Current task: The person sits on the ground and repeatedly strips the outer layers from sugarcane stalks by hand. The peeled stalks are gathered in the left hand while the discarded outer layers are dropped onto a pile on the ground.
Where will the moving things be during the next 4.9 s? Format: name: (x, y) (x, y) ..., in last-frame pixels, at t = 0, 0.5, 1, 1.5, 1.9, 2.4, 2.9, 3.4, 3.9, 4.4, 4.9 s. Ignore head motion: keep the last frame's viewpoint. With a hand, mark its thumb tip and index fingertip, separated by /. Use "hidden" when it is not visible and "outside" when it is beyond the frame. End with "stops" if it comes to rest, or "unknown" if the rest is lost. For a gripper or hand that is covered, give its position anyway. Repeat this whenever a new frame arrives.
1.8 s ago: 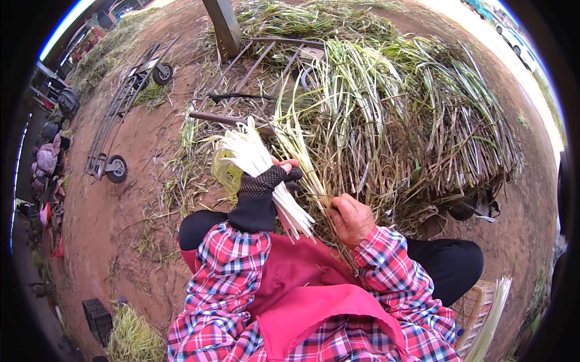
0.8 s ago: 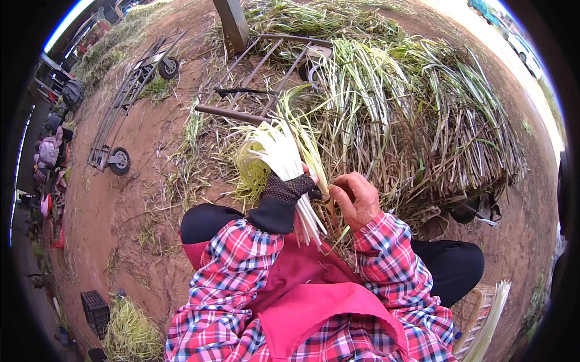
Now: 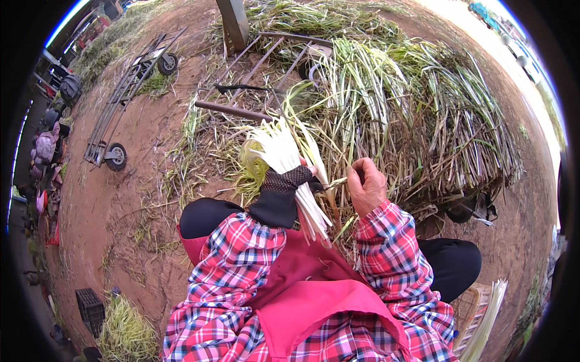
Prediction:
bundle of peeled white stalks: (295, 181) (272, 171) (275, 177) (260, 180) (282, 189) (282, 190) (294, 191) (281, 191) (284, 191) (283, 190) (251, 184)
leafy yellow-green stalks: (324, 181) (303, 159) (313, 172) (333, 169) (301, 185) (304, 186) (313, 184) (304, 189) (305, 188) (305, 186) (283, 183)
left hand: (311, 170)/(302, 162) (277, 150)/(266, 143) (286, 159)/(280, 150) (271, 163)/(263, 157) (298, 179)/(288, 174) (300, 181)/(293, 171) (314, 190)/(307, 177) (295, 174)/(297, 167) (297, 175)/(300, 170) (293, 172)/(298, 166) (258, 165)/(262, 155)
right hand: (348, 170)/(352, 172) (396, 201)/(400, 202) (330, 197)/(333, 196) (352, 193)/(354, 193) (328, 206)/(326, 196) (315, 205)/(318, 196) (315, 167)/(316, 170) (350, 203)/(353, 201) (328, 197)/(326, 199) (328, 195)/(328, 196) (453, 219)/(453, 213)

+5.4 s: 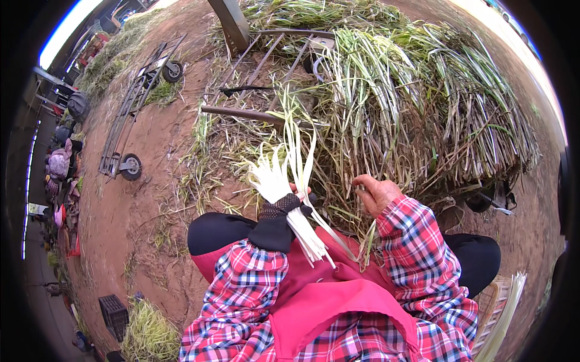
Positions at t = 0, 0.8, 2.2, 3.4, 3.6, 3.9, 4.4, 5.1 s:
bundle of peeled white stalks: (289, 210) (297, 212) (268, 194) (273, 202) (276, 207) (295, 212) (314, 211) (242, 214)
leafy yellow-green stalks: (309, 208) (315, 206) (302, 192) (309, 199) (304, 201) (312, 206) (323, 203) hidden
left hand: (301, 196)/(297, 184) (310, 202)/(307, 190) (272, 171)/(273, 165) (270, 178)/(271, 171) (275, 183)/(276, 174) (290, 191)/(294, 176) (307, 188)/(313, 177) (218, 184)/(229, 165)
right hand: (361, 192)/(359, 183) (326, 165)/(325, 168) (362, 229)/(361, 227) (402, 220)/(410, 195) (336, 233)/(332, 231) (332, 232)/(331, 229) (344, 241)/(346, 206) (322, 197)/(327, 188)

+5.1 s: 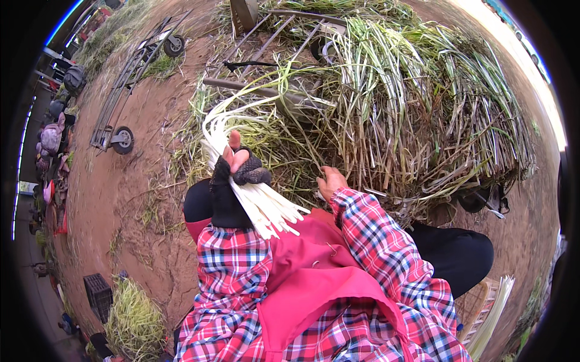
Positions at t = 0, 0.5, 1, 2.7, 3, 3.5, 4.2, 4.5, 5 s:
bundle of peeled white stalks: (243, 186) (239, 185) (242, 187) (273, 175) (276, 177) (278, 177) (292, 185) (277, 180) (315, 172)
thin green stalk with brown base: hidden (289, 172) (297, 184) (295, 194) (299, 193) (306, 188) (357, 176) (391, 174) (302, 187)
left hand: (220, 151)/(233, 132) (218, 151)/(229, 146) (226, 158)/(233, 151) (288, 162)/(287, 157) (291, 165)/(287, 161) (290, 162)/(280, 158) (312, 178)/(305, 167) (300, 173)/(292, 162) (339, 172)/(334, 163)
right hand: (319, 179)/(325, 171) (335, 181)/(346, 173) (323, 192)/(327, 196) (324, 211)/(313, 203) (328, 193)/(316, 183) (336, 164)/(338, 168) (383, 133)/(379, 135) (430, 132)/(427, 135) (332, 158)/(336, 160)

